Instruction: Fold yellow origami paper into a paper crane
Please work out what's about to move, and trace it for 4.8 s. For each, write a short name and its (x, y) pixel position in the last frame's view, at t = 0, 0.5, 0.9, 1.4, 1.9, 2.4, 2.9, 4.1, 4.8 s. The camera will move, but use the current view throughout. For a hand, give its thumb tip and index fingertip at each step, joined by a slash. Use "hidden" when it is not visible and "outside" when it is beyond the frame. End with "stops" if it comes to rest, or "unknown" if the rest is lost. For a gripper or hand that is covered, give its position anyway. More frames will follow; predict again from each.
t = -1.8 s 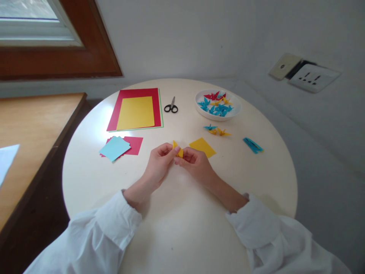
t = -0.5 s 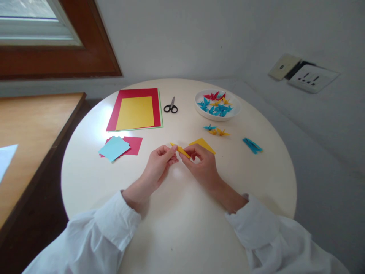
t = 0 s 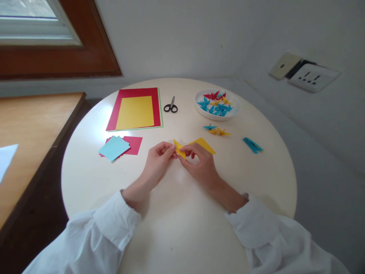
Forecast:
right hand: (181, 155)/(181, 154) (183, 154)/(181, 146) (182, 153)/(183, 143) (183, 153)/(182, 145) (183, 154)/(182, 146) (183, 153)/(180, 150) (185, 149)/(182, 149) (179, 154)/(181, 149) (182, 149)/(184, 155)

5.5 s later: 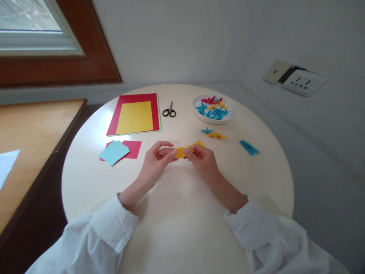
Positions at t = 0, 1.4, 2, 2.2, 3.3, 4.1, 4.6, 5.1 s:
left hand: (178, 150)/(173, 148) (181, 155)/(177, 151) (180, 154)/(177, 154) (180, 154)/(177, 155) (179, 152)/(177, 154) (179, 153)/(176, 155) (178, 155)/(175, 157) (177, 155)/(173, 157)

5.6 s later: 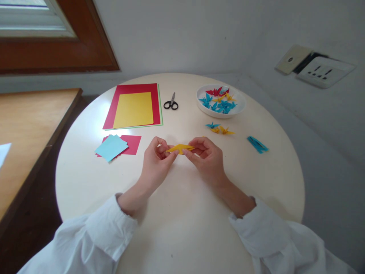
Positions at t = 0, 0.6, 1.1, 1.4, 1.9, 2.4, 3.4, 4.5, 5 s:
left hand: (181, 150)/(167, 149) (182, 151)/(167, 146) (183, 152)/(168, 146) (183, 153)/(169, 145) (185, 153)/(178, 143) (182, 151)/(177, 149) (183, 151)/(179, 148) (185, 151)/(180, 142) (186, 151)/(183, 148)
right hand: (181, 151)/(190, 145) (182, 151)/(187, 139) (182, 152)/(188, 140) (184, 151)/(187, 139) (185, 150)/(188, 140) (184, 149)/(186, 149) (181, 157)/(180, 149) (186, 150)/(185, 149) (184, 150)/(185, 151)

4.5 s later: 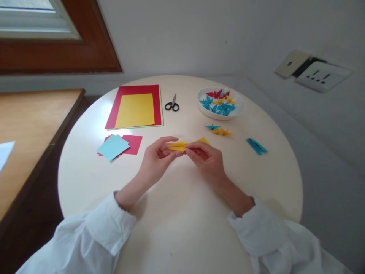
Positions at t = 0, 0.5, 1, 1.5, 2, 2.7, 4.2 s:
folded yellow origami paper: (179, 146) (182, 146) (182, 147) (181, 146) (181, 146) (179, 148) (183, 155)
left hand: (185, 151)/(180, 142) (186, 151)/(183, 148) (183, 151)/(181, 152) (181, 149)/(179, 150) (181, 150)/(178, 152) (184, 148)/(179, 144) (189, 152)/(183, 161)
right hand: (186, 150)/(185, 150) (184, 151)/(185, 151) (185, 150)/(185, 152) (183, 150)/(183, 151) (182, 151)/(184, 152) (182, 153)/(183, 155) (184, 146)/(191, 163)

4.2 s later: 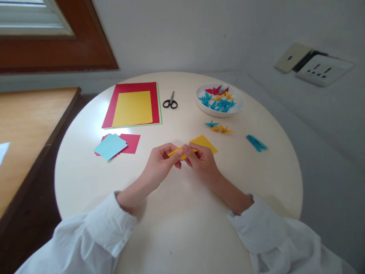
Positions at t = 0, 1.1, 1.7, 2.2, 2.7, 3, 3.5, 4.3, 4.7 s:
folded yellow origami paper: (182, 153) (184, 155) (185, 152) (182, 149) (178, 146) (180, 144) stops
left hand: (188, 150)/(182, 159) (188, 148)/(179, 166) (186, 146)/(176, 163) (181, 143)/(182, 149) (181, 144)/(178, 145) (184, 150)/(180, 145) (183, 149)/(180, 148) stops
right hand: (183, 144)/(191, 161) (185, 144)/(185, 162) (186, 143)/(188, 158) (184, 148)/(184, 158) (182, 149)/(181, 146) (185, 148)/(184, 148) stops

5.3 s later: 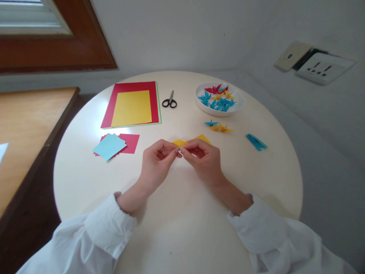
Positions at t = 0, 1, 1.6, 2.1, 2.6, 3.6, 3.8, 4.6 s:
folded yellow origami paper: (179, 143) (178, 145) (177, 146) (179, 143) (176, 148) (178, 148) (179, 153) (179, 147)
left hand: (180, 149)/(177, 150) (184, 149)/(170, 146) (181, 147)/(165, 143) (182, 149)/(185, 149) (179, 150)/(179, 154) (180, 147)/(179, 150) (183, 151)/(184, 153) (184, 152)/(180, 146)
right hand: (179, 150)/(183, 150) (180, 150)/(183, 152) (179, 150)/(188, 145) (181, 147)/(191, 143) (184, 146)/(186, 142) (181, 152)/(186, 145) (182, 156)/(179, 151) (183, 150)/(182, 147)

